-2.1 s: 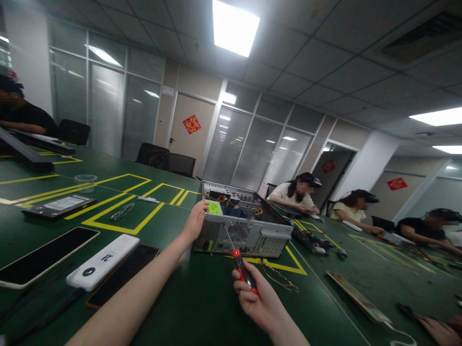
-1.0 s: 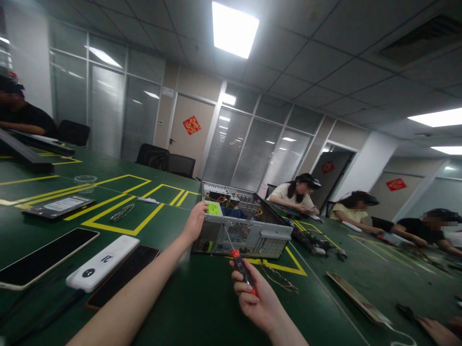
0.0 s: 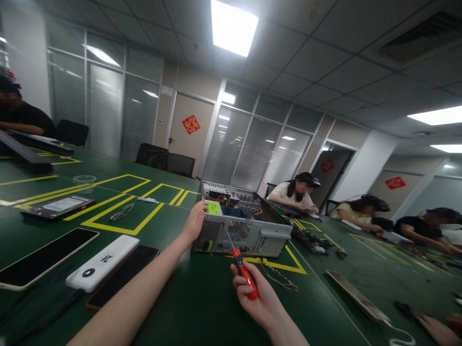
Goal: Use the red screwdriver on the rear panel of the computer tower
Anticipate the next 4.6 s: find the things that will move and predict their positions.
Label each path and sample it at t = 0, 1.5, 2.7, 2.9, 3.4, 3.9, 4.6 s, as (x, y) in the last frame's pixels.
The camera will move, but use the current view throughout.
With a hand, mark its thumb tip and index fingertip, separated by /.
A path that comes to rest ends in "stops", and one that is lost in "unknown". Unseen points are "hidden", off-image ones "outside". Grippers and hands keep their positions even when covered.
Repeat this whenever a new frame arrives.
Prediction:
red and black screwdriver: (239, 260) (238, 261) (210, 284) stops
right hand: (240, 259)/(235, 262) (238, 260)/(241, 268) (215, 279)/(204, 290) (214, 280)/(205, 291) (213, 280)/(205, 291) (214, 279)/(204, 291) (207, 280)/(205, 288)

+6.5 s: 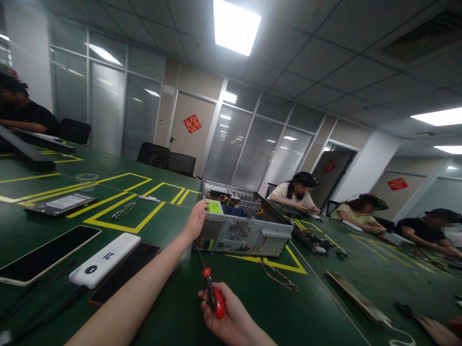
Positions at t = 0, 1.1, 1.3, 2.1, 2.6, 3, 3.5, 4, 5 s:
red and black screwdriver: (209, 281) (201, 285) (205, 284) (206, 282) (204, 282) (206, 283) (204, 284) (207, 280) (217, 262)
right hand: (212, 283)/(204, 287) (205, 289)/(196, 292) (203, 291)/(203, 293) (207, 285)/(204, 291) (208, 285)/(200, 288) (207, 286)/(204, 289) (206, 284)/(200, 289) (209, 279)/(203, 285) (220, 264)/(213, 265)

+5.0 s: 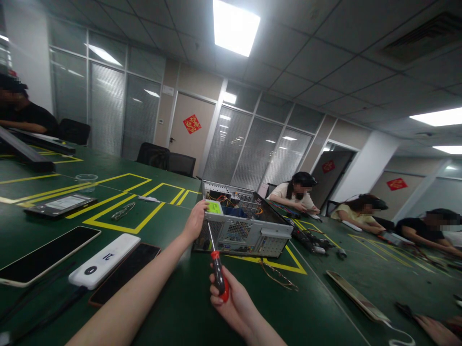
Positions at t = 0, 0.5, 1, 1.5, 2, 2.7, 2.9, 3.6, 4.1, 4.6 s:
red and black screwdriver: (217, 262) (216, 262) (213, 253) (211, 257) (215, 249) (208, 251) (216, 249) (209, 251) (219, 255) (221, 252)
right hand: (220, 264)/(212, 265) (221, 265)/(213, 265) (222, 270)/(206, 262) (212, 270)/(205, 266) (220, 262)/(206, 263) (216, 271)/(203, 259) (222, 258)/(212, 261) (217, 260)/(206, 261) (222, 267)/(212, 266) (222, 264)/(214, 262)

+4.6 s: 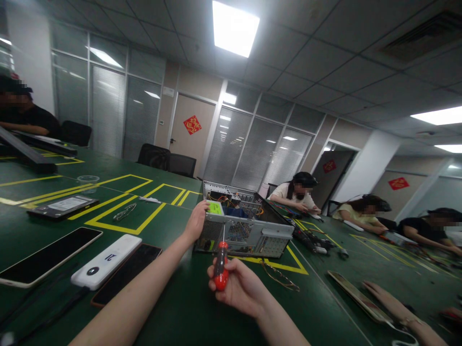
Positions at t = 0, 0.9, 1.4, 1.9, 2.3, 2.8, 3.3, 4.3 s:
red and black screwdriver: (222, 253) (243, 250) (245, 239) (242, 242) stops
right hand: (224, 264)/(215, 263) (240, 262)/(243, 250) (248, 242)/(251, 234) (245, 247)/(246, 238) (243, 250)/(244, 234) (245, 248)/(246, 234) (248, 247)/(245, 234) (255, 260)/(236, 245)

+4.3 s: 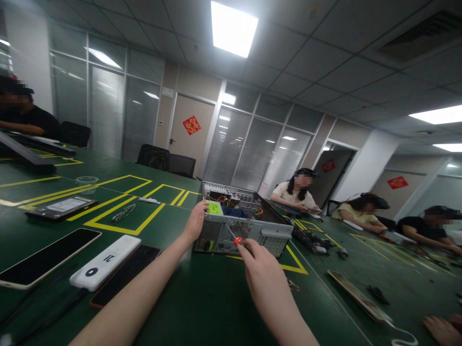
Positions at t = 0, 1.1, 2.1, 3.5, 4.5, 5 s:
red and black screwdriver: (240, 243) (225, 243) (226, 242) (220, 247) stops
right hand: (254, 260)/(236, 245) (235, 259)/(223, 244) (235, 259)/(224, 243) (229, 272)/(218, 258) (230, 267)/(222, 252) (229, 272)/(219, 256)

